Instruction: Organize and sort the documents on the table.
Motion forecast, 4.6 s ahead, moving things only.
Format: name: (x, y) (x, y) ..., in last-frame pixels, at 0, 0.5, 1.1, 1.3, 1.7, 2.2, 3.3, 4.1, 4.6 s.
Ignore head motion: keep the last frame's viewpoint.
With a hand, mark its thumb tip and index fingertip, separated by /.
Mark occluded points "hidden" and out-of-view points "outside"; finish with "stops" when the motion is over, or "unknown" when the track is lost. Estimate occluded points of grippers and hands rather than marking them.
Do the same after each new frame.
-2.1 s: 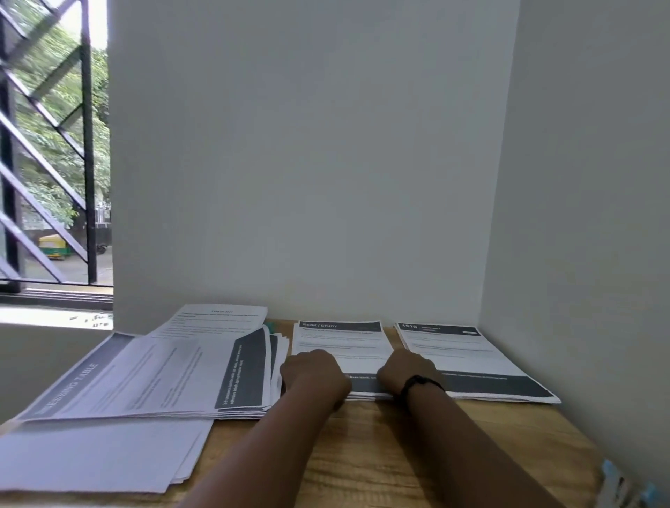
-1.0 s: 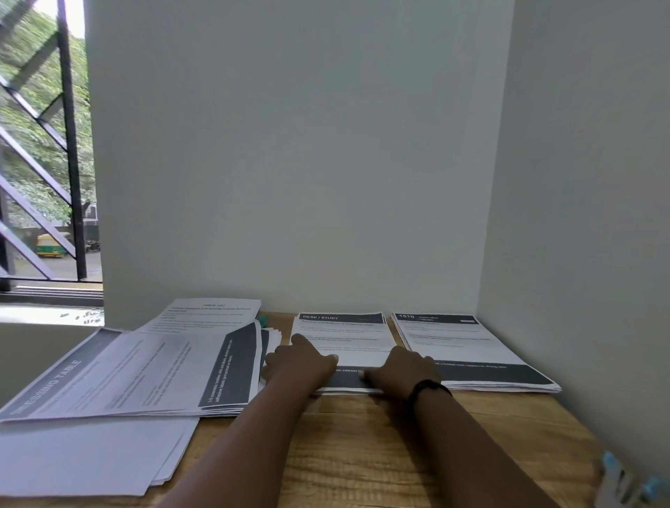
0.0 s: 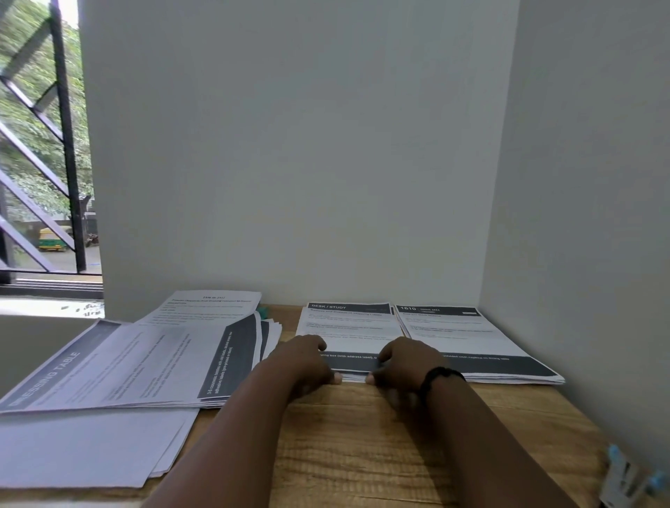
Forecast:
paper stack headed Dressing Table: (144, 361) (144, 361) (144, 361) (144, 361) (144, 361) (131, 369) (339, 309) (394, 336) (393, 343)
left hand: (343, 379)/(326, 344) (337, 371)/(326, 344) (356, 331)/(340, 319) (318, 274)/(308, 275) (85, 368)/(46, 389) (77, 383)/(37, 380) (276, 306)/(277, 307) (321, 356)/(312, 333) (329, 367)/(321, 342)
right hand: (365, 377)/(378, 371) (366, 374)/(387, 373) (355, 344)/(382, 343) (323, 349)/(335, 362) (252, 363)/(270, 369) (234, 369)/(239, 372) (432, 349)/(423, 331) (465, 352)/(463, 351) (454, 379)/(462, 355)

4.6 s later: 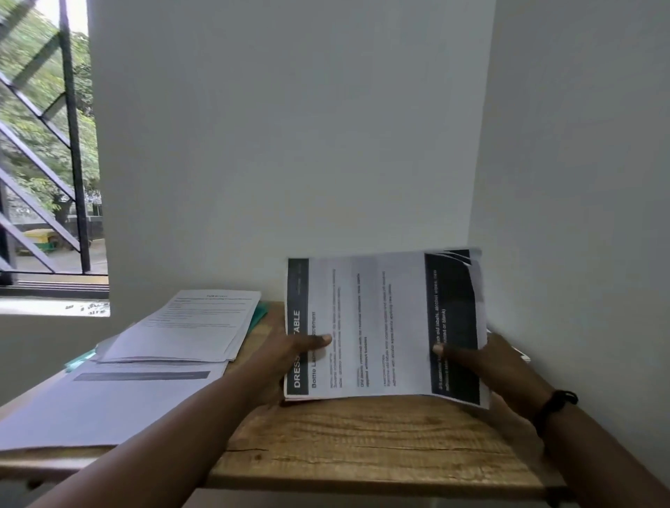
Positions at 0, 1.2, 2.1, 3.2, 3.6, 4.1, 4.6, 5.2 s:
paper stack headed Dressing Table: (383, 326) (409, 279) (461, 361) (459, 351) stops
plain text paper stack: (192, 324) (192, 324) (192, 324) (192, 324) (192, 324) (191, 321) (192, 297) (260, 269)
left hand: (329, 347)/(321, 328) (387, 299)/(387, 288) (437, 354)/(432, 339) (111, 349)/(100, 353) (142, 329)/(126, 339) (155, 343)/(127, 338) (136, 306)/(108, 304) (221, 265)/(225, 250)
right hand: (433, 353)/(441, 336) (477, 334)/(475, 327) (539, 366)/(546, 368) (241, 364)/(246, 370) (228, 339)/(229, 335) (225, 328)/(228, 326) (231, 316)/(229, 310) (308, 293)/(308, 286)

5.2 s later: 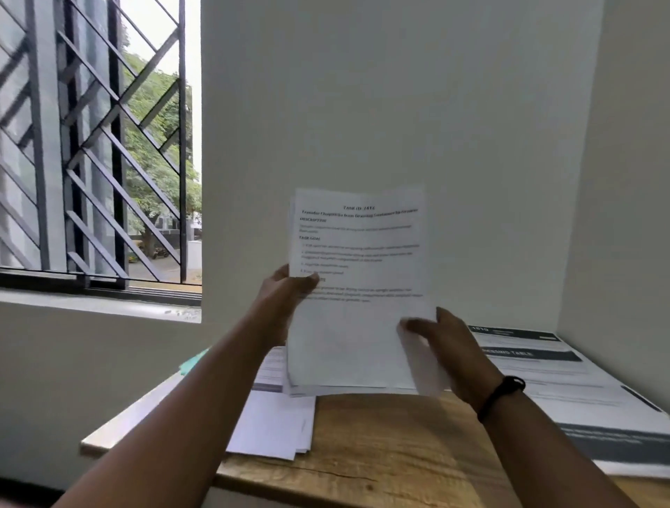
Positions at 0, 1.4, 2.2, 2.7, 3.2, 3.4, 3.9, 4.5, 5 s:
plain text paper stack: (361, 291) (430, 401) (432, 387) (439, 391) stops
paper stack headed Kitchen Consumables: (270, 396) (270, 396) (270, 396) (270, 396) (270, 396) (252, 390) (264, 373) (300, 311) (291, 317)
left hand: (323, 285)/(324, 270) (382, 374)/(378, 379) (390, 370)/(378, 361) (335, 315)/(311, 308) (210, 364)/(176, 369) (217, 378)/(188, 374) (234, 367)/(224, 363) (265, 279)/(260, 276) (249, 275)/(250, 271)
right hand: (409, 318)/(407, 311) (493, 408)/(502, 402) (507, 407)/(496, 406) (455, 375)/(463, 378) (290, 394)/(288, 379) (282, 388)/(287, 370) (306, 357)/(301, 356) (339, 306)/(337, 297) (328, 303)/(331, 292)

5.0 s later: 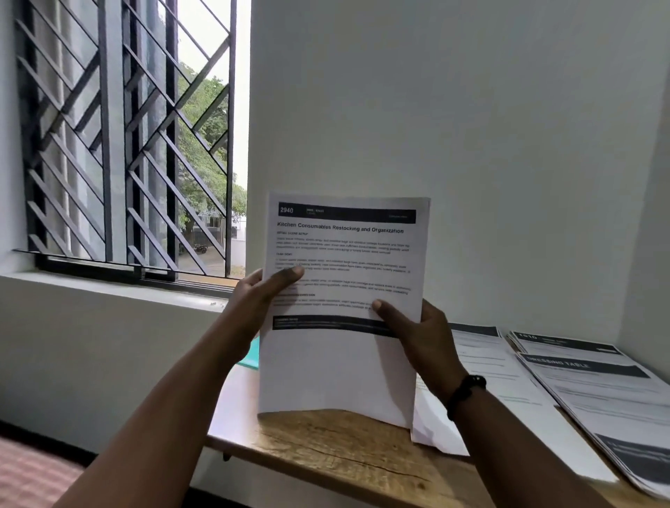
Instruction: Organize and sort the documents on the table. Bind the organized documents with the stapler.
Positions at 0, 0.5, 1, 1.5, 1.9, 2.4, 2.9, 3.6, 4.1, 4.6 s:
paper stack headed Kitchen Consumables: (342, 312) (340, 311) (348, 296) (358, 289) (490, 284) (553, 331) (538, 376) (545, 381) stops
left hand: (304, 270)/(303, 267) (314, 301)/(309, 294) (312, 286)/(315, 287) (319, 289)/(324, 284) (455, 284)/(446, 279) (496, 332)/(496, 325) (498, 367)/(472, 349) outside outside (500, 337)/(485, 344)
right hand: (378, 300)/(380, 290) (363, 321)/(365, 307) (366, 315)/(369, 299) (398, 326)/(397, 319) (575, 300)/(566, 304) (632, 352)/(636, 361) (624, 389)/(627, 386) outside outside (607, 342)/(619, 348)

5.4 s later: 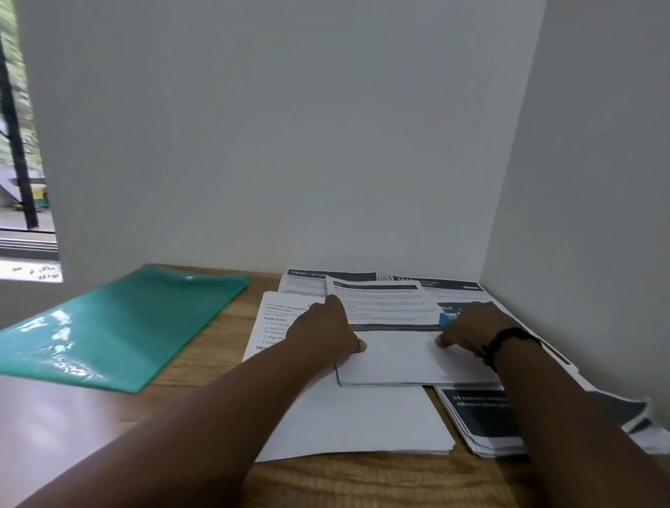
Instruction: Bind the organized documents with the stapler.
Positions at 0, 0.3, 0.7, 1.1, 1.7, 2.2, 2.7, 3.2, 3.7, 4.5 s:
paper stack headed Kitchen Consumables: (395, 331) (400, 330) (400, 316) (392, 308) (385, 313) (363, 268) (394, 210) (395, 208) (391, 214) (382, 221)
small blue and silver stapler: (448, 319) (457, 315) (460, 288) (484, 277) (478, 272) (459, 252) (420, 282) (426, 290) (426, 289) (413, 281)
left hand: (365, 342)/(336, 311) (364, 345)/(332, 310) (365, 336)/(331, 309) (315, 262)/(295, 241) (283, 293)/(290, 291) (283, 259)/(286, 260) (333, 251)/(333, 241) (359, 255)/(364, 253) (361, 276)/(353, 257) (339, 256)/(336, 258)
right hand: (440, 341)/(458, 327) (453, 338)/(463, 333) (463, 304)/(467, 304) (461, 294)/(474, 296) (454, 291)/(477, 293) (421, 254)/(434, 258) (391, 254)/(395, 265) (393, 263)/(401, 261) (397, 264)/(405, 258) (372, 274)/(400, 264)

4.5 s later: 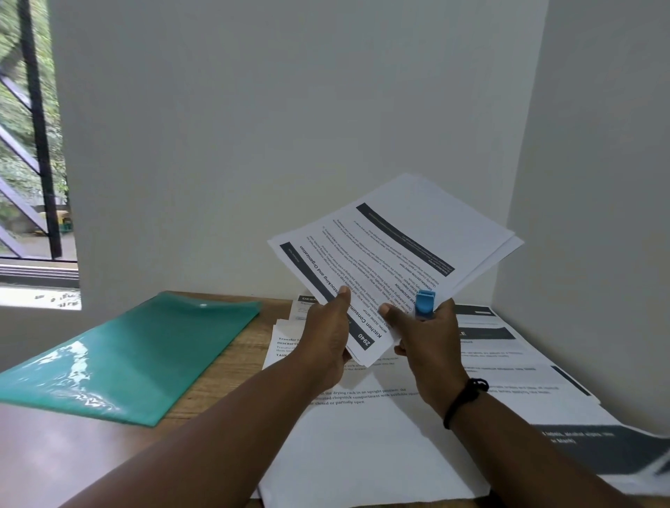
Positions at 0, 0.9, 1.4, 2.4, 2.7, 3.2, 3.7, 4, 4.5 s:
paper stack headed Kitchen Consumables: (393, 252) (368, 252) (341, 252) (365, 264) (366, 262) (345, 242) (331, 280) (325, 271) (324, 274)
small blue and silver stapler: (424, 309) (413, 317) (392, 326) (419, 318) (420, 316) (411, 336) (382, 343) (380, 340) (390, 341)
left hand: (350, 286)/(347, 287) (365, 314)/(359, 304) (349, 304)/(343, 295) (360, 325)/(357, 275) (370, 338)/(370, 306) (367, 332)/(357, 276) (347, 317)/(344, 270) (344, 308)/(339, 258) (345, 310)/(340, 261)
right hand: (384, 304)/(411, 294) (369, 312)/(386, 301) (344, 341)/(360, 308) (385, 315)/(391, 308) (389, 310)/(397, 310) (389, 294)/(381, 312) (375, 311)/(350, 329) (368, 310)/(356, 313) (380, 313)/(361, 320)

